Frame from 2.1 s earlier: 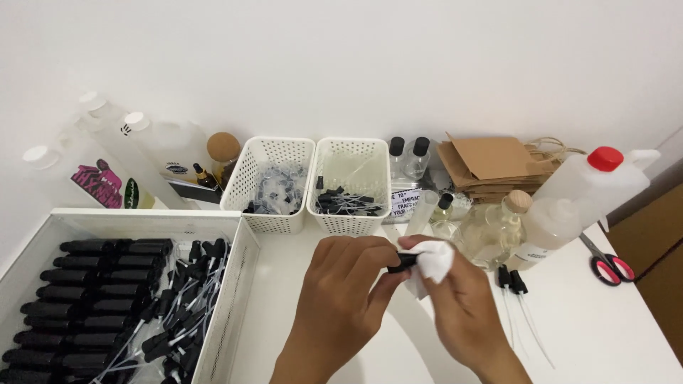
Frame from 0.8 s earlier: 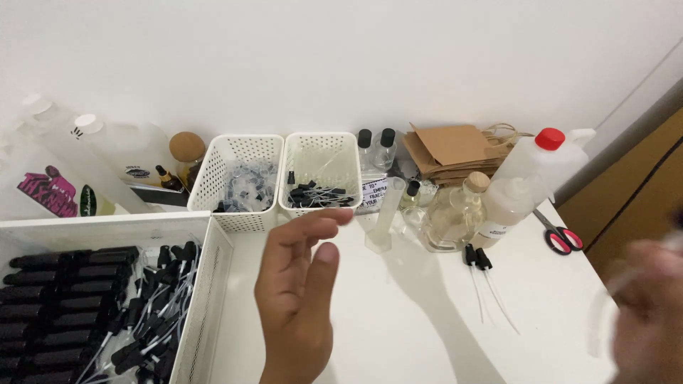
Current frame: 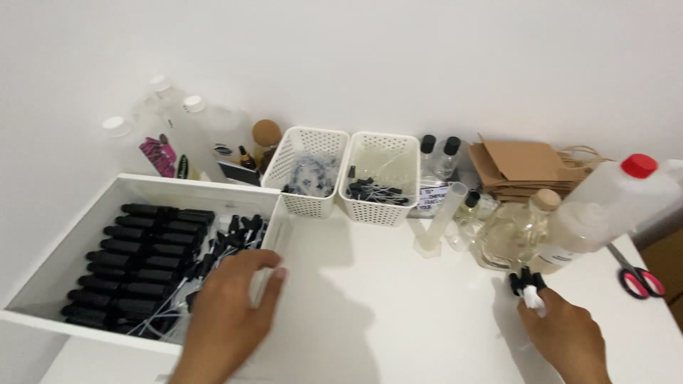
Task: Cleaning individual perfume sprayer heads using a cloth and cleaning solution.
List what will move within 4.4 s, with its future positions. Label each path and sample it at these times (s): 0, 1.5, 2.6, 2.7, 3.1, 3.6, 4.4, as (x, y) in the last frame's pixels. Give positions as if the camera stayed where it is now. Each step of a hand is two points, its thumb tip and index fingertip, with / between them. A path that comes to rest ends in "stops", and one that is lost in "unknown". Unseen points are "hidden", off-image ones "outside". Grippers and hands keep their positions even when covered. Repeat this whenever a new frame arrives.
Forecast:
white cloth: (533, 301) (481, 261) (429, 244) (426, 250) (419, 249) (425, 248) (414, 269)
black sprayer head with tube: hidden (211, 202) (372, 212) (371, 212) (385, 218) (398, 223) (412, 216)
left hand: (279, 273)/(278, 261) (214, 204)/(220, 199) (365, 191)/(377, 195) (362, 192)/(376, 197) (379, 202)/(384, 202) (396, 208)/(395, 204) (420, 221)/(427, 212)
right hand: (524, 304)/(536, 307) (464, 269)/(459, 257) (432, 234)/(414, 237) (430, 239)/(420, 252) (423, 234)/(436, 239) (418, 257)/(446, 257) (420, 247)/(429, 262)

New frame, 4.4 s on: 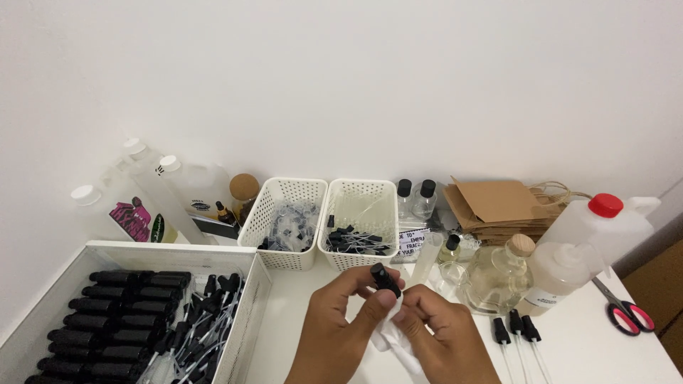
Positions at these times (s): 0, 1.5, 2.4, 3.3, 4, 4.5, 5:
white cloth: (393, 336) (423, 292) (436, 313) (422, 299) (425, 287) (416, 296) (414, 294)
black sprayer head with tube: (385, 281) (406, 292) (411, 313) (409, 312) (415, 311) (406, 311) (402, 305)
left hand: (390, 292)/(398, 277) (412, 305)/(395, 291) (411, 319)/(411, 304) (398, 299)/(398, 311) (404, 302)/(399, 312) (399, 302)/(393, 313) (408, 307)/(390, 311)
right hand: (398, 311)/(408, 327) (434, 285)/(408, 275) (446, 308)/(432, 292) (431, 298)/(439, 320) (438, 284)/(435, 309) (422, 292)/(416, 305) (416, 295)/(417, 312)

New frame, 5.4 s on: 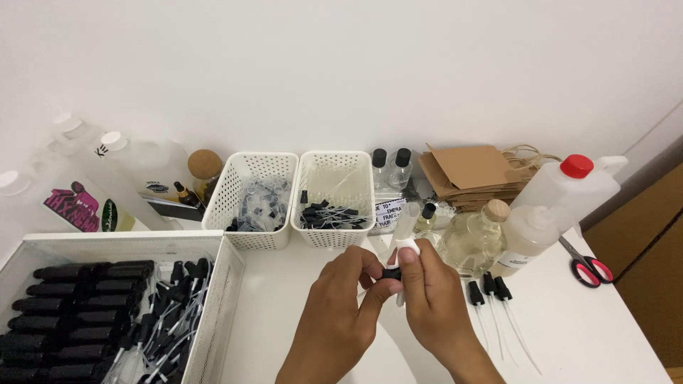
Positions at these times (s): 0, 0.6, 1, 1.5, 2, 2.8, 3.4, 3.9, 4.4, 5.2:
white cloth: (406, 254) (395, 285) (439, 306) hidden hidden (452, 276) (448, 275) (406, 293) (389, 313) (405, 275)
black sprayer head with tube: (392, 274) (364, 249) (405, 264) (458, 291) (471, 291) stops
black sprayer head with tube: hidden hidden hidden hidden hidden hidden (149, 360) (383, 329) (375, 324) (360, 264)
left hand: (394, 281)/(377, 283) (359, 261)/(367, 238) (327, 257)/(336, 233) (306, 256)/(318, 233) (309, 270)/(317, 243) (161, 362)/(156, 365) (135, 325)/(140, 326) (364, 294)/(364, 296) (388, 281)/(388, 283) (356, 268)/(351, 262)
right hand: (408, 253)/(395, 268) (374, 285)/(372, 281) (419, 300)/(446, 323) (464, 318)/(478, 332) (487, 311)/(499, 321) (443, 257)/(435, 256) (460, 249)/(437, 246) (420, 271)/(391, 286) (380, 299)/(399, 322) (414, 261)/(397, 261)

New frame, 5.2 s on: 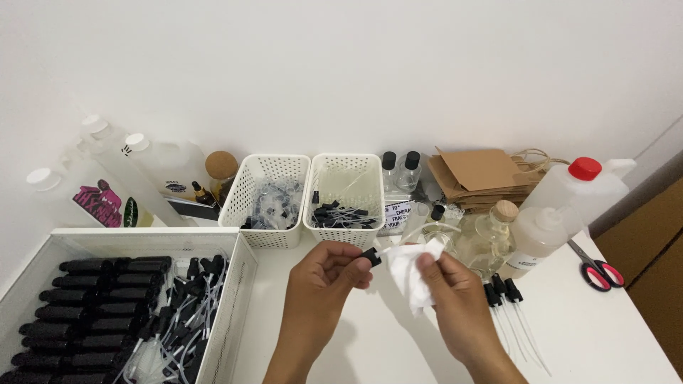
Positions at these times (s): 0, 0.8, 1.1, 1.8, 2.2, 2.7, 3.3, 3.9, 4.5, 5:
white cloth: (413, 271) (393, 293) (387, 300) (382, 309) (384, 309) (407, 276) (377, 317) (394, 292) (395, 289) (404, 287)
black sprayer head with tube: (369, 258) (365, 271) (371, 266) (348, 248) (316, 238) (308, 238) (335, 249) (290, 242) (376, 287) (386, 292)
left hand: (366, 261)/(361, 256) (370, 270)/(368, 262) (369, 268)/(374, 253) (351, 254)/(360, 244) (315, 241)/(330, 233) (309, 243)/(323, 236) (334, 255)/(343, 242) (303, 250)/(297, 237) (388, 305)/(387, 281) (403, 304)/(380, 297)
right hand: (421, 257)/(405, 258) (399, 275)/(373, 267) (390, 287)/(373, 289) (388, 290)/(389, 316) (386, 290)/(397, 317) (416, 261)/(412, 285) (378, 298)/(369, 325) (399, 274)/(389, 303) (400, 286)/(387, 257) (415, 280)/(410, 300)

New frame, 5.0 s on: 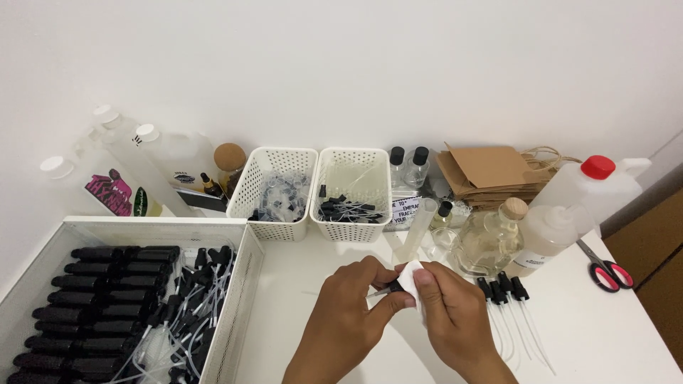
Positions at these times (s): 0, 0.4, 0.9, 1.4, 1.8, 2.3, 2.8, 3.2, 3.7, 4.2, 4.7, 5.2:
white cloth: (412, 282) (415, 285) (411, 286) (401, 291) (411, 301) (405, 298) (429, 290) (404, 288) (416, 283) (425, 284) (422, 297) (414, 289)
black sprayer head with tube: (394, 286) (391, 275) (395, 288) (386, 273) (398, 285) (396, 287) (400, 282) (385, 278) (403, 285) (403, 270) (404, 279) (398, 277)
left hand: (411, 298)/(388, 291) (401, 288)/(383, 282) (403, 300)/(395, 284) (389, 278)/(384, 278) (394, 292)/(404, 301) (396, 291)/(397, 288) (406, 295)/(390, 282) (389, 286)/(390, 275) (406, 294)/(403, 280) (404, 283)/(398, 274) (404, 289)/(408, 281) (397, 289)/(400, 277)
right hand: (423, 275)/(417, 295) (426, 273)/(404, 255) (418, 274)/(403, 276) (410, 284)/(396, 258) (425, 287)/(407, 278) (414, 289)/(396, 270) (443, 270)/(423, 250) (415, 279)/(400, 257) (426, 271)/(406, 273) (438, 267)/(412, 254) (430, 281)/(405, 262) (421, 277)/(400, 261)

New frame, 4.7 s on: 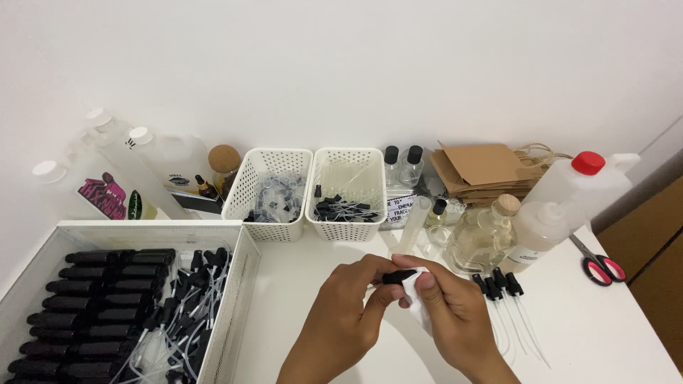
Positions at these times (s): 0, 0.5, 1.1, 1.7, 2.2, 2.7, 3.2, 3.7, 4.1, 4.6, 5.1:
white cloth: (416, 293) (408, 286) (436, 282) (391, 300) (401, 299) (400, 297) (517, 299) (541, 316) (545, 316) (454, 289) (449, 265)
black sprayer head with tube: (398, 276) (392, 274) (375, 256) (370, 246) (274, 224) (384, 249) (495, 259) (526, 286) (523, 285) hidden hidden
left hand: (398, 286)/(402, 278) (391, 286)/(394, 274) (366, 256)/(390, 258) (359, 247)/(379, 244) (266, 234)/(282, 219) (377, 253)/(388, 245) (343, 248)/(349, 236) (341, 248)/(349, 237) (331, 247)/(339, 240) (399, 287)/(405, 276) (244, 293)/(244, 284)
right hand: (423, 277)/(399, 259) (415, 274)/(394, 258) (449, 255)/(418, 252) (392, 283)/(386, 312) (404, 274)/(392, 308) (404, 277)/(388, 285) (521, 286)/(509, 297) (551, 304)/(551, 321) (556, 302)/(557, 320) (457, 269)/(440, 259) (440, 286)/(450, 236)

